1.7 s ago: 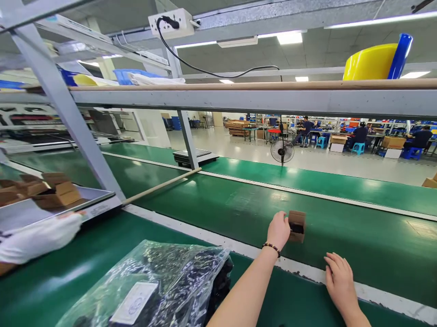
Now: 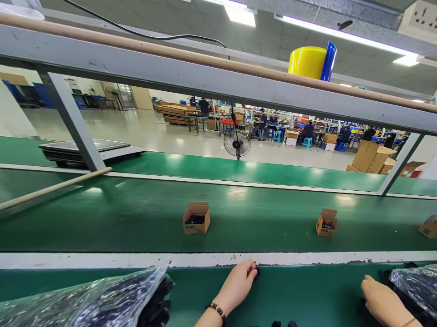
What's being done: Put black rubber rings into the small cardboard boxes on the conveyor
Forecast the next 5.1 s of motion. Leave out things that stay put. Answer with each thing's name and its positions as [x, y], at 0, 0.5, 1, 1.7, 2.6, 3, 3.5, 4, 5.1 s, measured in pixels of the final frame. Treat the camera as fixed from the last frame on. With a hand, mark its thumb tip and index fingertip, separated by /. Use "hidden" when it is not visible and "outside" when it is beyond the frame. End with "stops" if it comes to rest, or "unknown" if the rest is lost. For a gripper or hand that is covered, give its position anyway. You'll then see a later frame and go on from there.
small black plastic part: [257, 272] [258, 277] [258, 279] [267, 228] [228, 252] [232, 224] hidden hidden hidden
black rubber ring: hidden [326, 236] [302, 223] hidden hidden hidden hidden hidden hidden
small black plastic part: hidden hidden hidden hidden hidden hidden hidden outside [253, 268]
left hand: [254, 269]/[253, 275] [253, 277]/[256, 280] [253, 280]/[256, 282] [269, 229]/[270, 231] [225, 253]/[229, 246] [228, 222]/[230, 225] [230, 288]/[232, 293] outside [254, 269]/[250, 272]
right hand: [377, 295]/[369, 296] [333, 241]/[327, 238] [309, 231]/[302, 227] [296, 246]/[293, 233] [291, 249]/[287, 243] [290, 249]/[286, 245] [290, 250]/[286, 246] [290, 248]/[284, 246] [324, 225]/[320, 228]

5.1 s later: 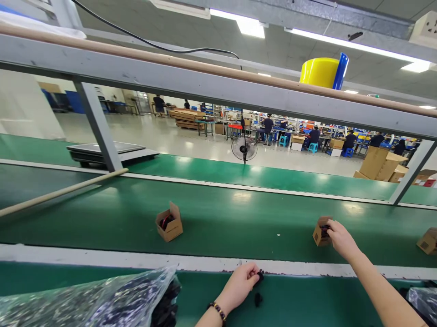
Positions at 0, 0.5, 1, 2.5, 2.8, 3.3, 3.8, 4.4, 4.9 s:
small black plastic part: [259, 275] [264, 288] [268, 301] hidden hidden hidden hidden hidden hidden
small black plastic part: hidden hidden hidden outside [267, 294] [273, 297] [268, 284] [268, 285] [267, 282]
black rubber ring: hidden hidden hidden hidden hidden hidden [347, 251] [316, 233] [297, 234]
left hand: [261, 277]/[257, 279] [279, 305]/[274, 300] [274, 303]/[268, 300] outside [267, 284]/[270, 290] [268, 302]/[273, 301] [272, 280]/[267, 283] [270, 283]/[268, 285] [268, 279]/[266, 281]

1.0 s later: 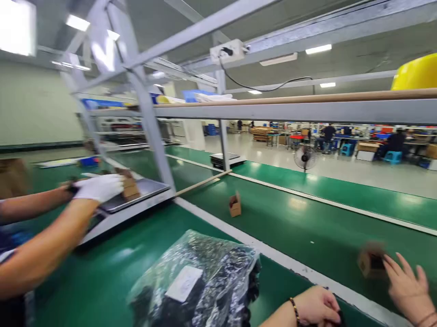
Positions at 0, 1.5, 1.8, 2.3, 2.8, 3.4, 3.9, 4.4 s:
small black plastic part: hidden outside [338, 309] [344, 316] [338, 299] [337, 301] [337, 296] [356, 247]
black rubber ring: hidden hidden hidden hidden outside [407, 270] [375, 260] hidden
left hand: [347, 324]/[338, 316] outside [337, 298]/[341, 306] [339, 318]/[344, 320] [343, 298]/[337, 298] [340, 299]/[337, 301] [338, 293]/[335, 295] [350, 242]/[354, 243]

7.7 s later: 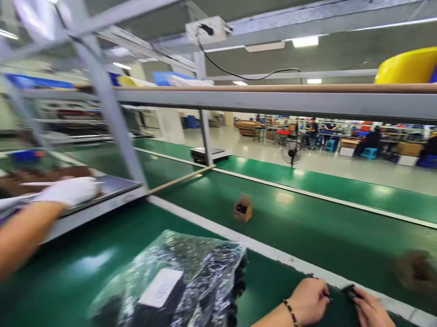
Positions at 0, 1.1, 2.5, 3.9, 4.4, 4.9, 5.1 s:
black rubber ring: [350, 292] [371, 250] [315, 234] hidden hidden hidden hidden
left hand: [329, 301]/[331, 299] [325, 295]/[329, 298] [306, 229]/[307, 224] outside [310, 290]/[312, 290] [316, 283]/[317, 281] [318, 285]/[319, 283]
right hand: [356, 308]/[354, 302] [379, 263]/[373, 258] [348, 268]/[342, 255] [348, 270]/[341, 263] [347, 269]/[341, 266] outside outside

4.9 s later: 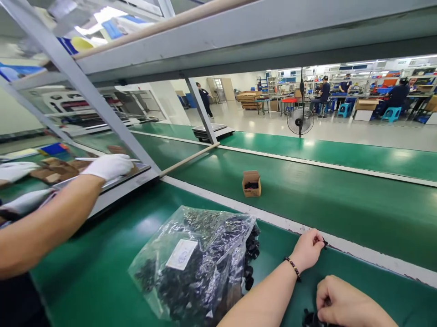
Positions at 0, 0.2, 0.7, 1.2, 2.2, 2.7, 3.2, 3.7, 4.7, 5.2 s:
small black plastic part: [324, 243] [325, 244] [326, 243] [325, 241] [324, 239] [323, 240] [321, 241] [341, 203] hidden hidden
small black plastic part: hidden [323, 308] [332, 282] [329, 270] [321, 276] [321, 276] [321, 276] [328, 283] [345, 301] [336, 276]
left hand: [320, 245]/[322, 244] [322, 247]/[324, 245] [322, 245]/[324, 245] [321, 242]/[322, 243] [320, 239]/[320, 243] [318, 240]/[320, 243] [317, 243]/[320, 245] [335, 205]/[341, 204] [338, 294]/[348, 304] [335, 275]/[338, 281]
right hand: [327, 318]/[324, 322] [330, 305]/[329, 309] [330, 282]/[331, 283] [333, 274]/[333, 271] unknown

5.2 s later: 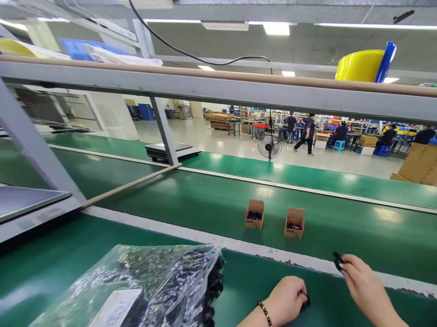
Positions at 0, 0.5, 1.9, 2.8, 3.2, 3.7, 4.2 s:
small black plastic part: [305, 302] [286, 259] hidden hidden hidden hidden hidden
black rubber ring: [339, 262] [276, 223] [239, 214] hidden hidden hidden hidden
left hand: [304, 300]/[307, 306] [279, 260]/[283, 262] [308, 324]/[315, 326] [296, 265]/[297, 272] [299, 269]/[298, 277] [297, 268]/[296, 276] [300, 275]/[303, 280]
right hand: [343, 273]/[340, 272] [284, 233]/[278, 229] [323, 263]/[317, 262] outside outside outside outside

